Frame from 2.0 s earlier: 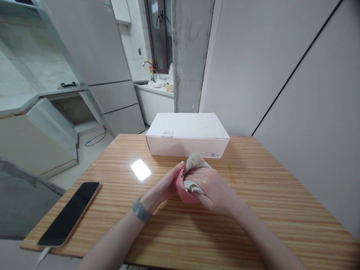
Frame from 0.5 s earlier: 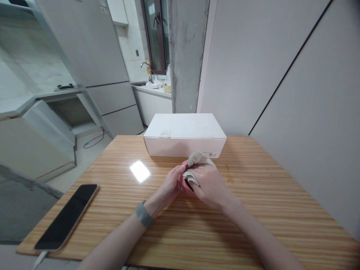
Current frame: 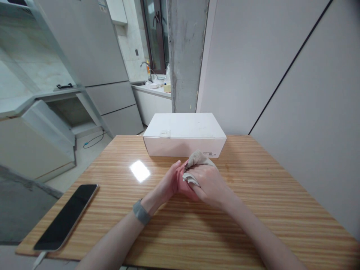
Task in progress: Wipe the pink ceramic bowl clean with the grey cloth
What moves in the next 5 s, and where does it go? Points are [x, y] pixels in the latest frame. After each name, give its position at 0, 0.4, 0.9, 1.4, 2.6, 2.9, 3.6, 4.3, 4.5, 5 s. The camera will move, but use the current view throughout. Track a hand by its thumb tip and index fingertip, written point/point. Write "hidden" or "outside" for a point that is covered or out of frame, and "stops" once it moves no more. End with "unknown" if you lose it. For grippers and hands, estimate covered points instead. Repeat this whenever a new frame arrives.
pink faceted ceramic bowl: [186, 186] [185, 187] [183, 185] hidden [182, 183] [182, 188] [182, 185] [183, 182] [180, 181] [183, 173]
grey cloth: [197, 164] [196, 164] [196, 164] [198, 161] [196, 163] [194, 165] [190, 167] [196, 162] [189, 162] [203, 158]
right hand: [187, 180]/[188, 186] [186, 179]/[186, 185] [186, 185]/[186, 186] [188, 178]/[186, 178] [185, 184]/[186, 185] [185, 186]/[187, 191] [183, 192]/[182, 191] [184, 179]/[180, 176] [189, 176]/[180, 170] [213, 151]/[201, 151]

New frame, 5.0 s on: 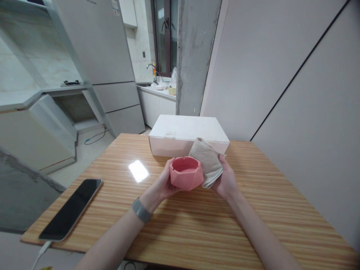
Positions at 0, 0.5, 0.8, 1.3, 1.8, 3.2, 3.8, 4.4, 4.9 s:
pink faceted ceramic bowl: [186, 174] [189, 181] [189, 178] [196, 180] [193, 174] hidden [196, 176] [196, 176] [196, 185]
grey cloth: [207, 160] [205, 168] [204, 167] [208, 164] [206, 164] [205, 163] [207, 162] [207, 162] [205, 164]
left hand: [177, 159]/[185, 162] [182, 163]/[189, 169] [180, 161]/[188, 166] [185, 167]/[192, 173] [188, 170]/[190, 171] unknown
right hand: [217, 155]/[205, 153] [204, 162]/[196, 167] [204, 163]/[195, 164] [210, 160]/[203, 162] [209, 162]/[202, 160] [209, 160]/[201, 163] [210, 161]/[204, 159] [211, 160]/[204, 158] [210, 161]/[203, 163]

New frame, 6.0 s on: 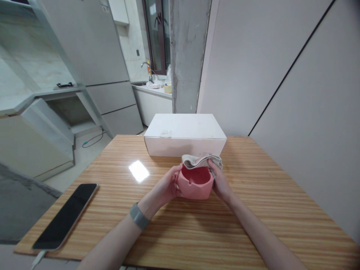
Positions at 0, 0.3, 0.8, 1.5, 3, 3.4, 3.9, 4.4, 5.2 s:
pink faceted ceramic bowl: [195, 181] [193, 178] [196, 180] [196, 178] [195, 180] [197, 175] [196, 182] [197, 177] [195, 173]
left hand: [183, 167]/[191, 176] [182, 167]/[189, 166] [182, 166]/[192, 177] [182, 166]/[191, 175] [183, 167]/[188, 174] [183, 166]/[192, 170] [184, 167]/[196, 172] [183, 165]/[194, 171] [186, 170]/[193, 169]
right hand: [207, 159]/[200, 161] [208, 160]/[202, 158] [209, 158]/[201, 159] [210, 158]/[203, 157] [208, 158]/[202, 156] [211, 159]/[206, 156] [208, 158]/[201, 157] [210, 159]/[206, 156] [211, 161]/[206, 156]

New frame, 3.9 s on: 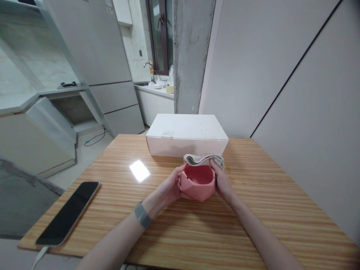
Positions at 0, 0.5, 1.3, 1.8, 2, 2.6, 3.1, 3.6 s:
pink faceted ceramic bowl: [197, 182] [198, 177] [196, 173] [198, 181] [197, 176] [198, 180] [196, 176] [198, 182]
left hand: [186, 167]/[197, 173] [184, 165]/[195, 172] [187, 171]/[194, 169] [185, 169]/[193, 174] [183, 170]/[190, 174] [184, 168]/[196, 174] [188, 173]/[194, 171] [184, 166]/[193, 179]

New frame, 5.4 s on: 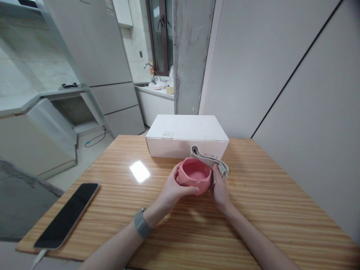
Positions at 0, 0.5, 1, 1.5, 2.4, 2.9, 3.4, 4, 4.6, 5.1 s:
left hand: [199, 189]/[188, 162] [180, 166]/[191, 165] [182, 166]/[189, 165] [183, 168]/[192, 165] [184, 169]/[189, 165] [186, 171]/[183, 161] [183, 168]/[179, 159] [185, 171]/[182, 162] [181, 167]/[178, 158] [187, 174]/[179, 157]
right hand: [214, 163]/[207, 158] [214, 160]/[199, 162] unknown

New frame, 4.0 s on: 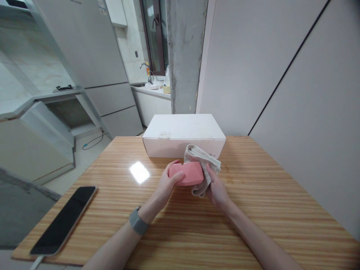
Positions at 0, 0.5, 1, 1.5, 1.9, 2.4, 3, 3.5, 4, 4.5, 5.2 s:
pink faceted ceramic bowl: [187, 174] [187, 173] [187, 176] [181, 173] [193, 171] [184, 172] [190, 171] [187, 174] [189, 173] [189, 177] [185, 168]
grey cloth: [204, 164] [205, 164] [204, 164] [200, 164] [210, 160] [203, 163] [208, 161] [205, 163] [208, 161] [210, 160] [206, 161]
left hand: [182, 171]/[180, 162] [179, 167]/[175, 158] [185, 174]/[176, 157] [182, 168]/[172, 157] [183, 168]/[178, 155] [179, 166]/[174, 156] [181, 169]/[177, 156] [183, 172]/[180, 157] [185, 173]/[179, 157] [176, 165]/[192, 169] [173, 161]/[189, 162]
right hand: [206, 162]/[196, 162] [204, 163]/[197, 161] [204, 161]/[193, 160] [201, 166]/[197, 163] [211, 158]/[202, 156] [205, 161]/[199, 160] [211, 158]/[204, 157] [206, 162]/[200, 160] [209, 161]/[203, 157] [216, 159]/[211, 158] [205, 165]/[201, 160]

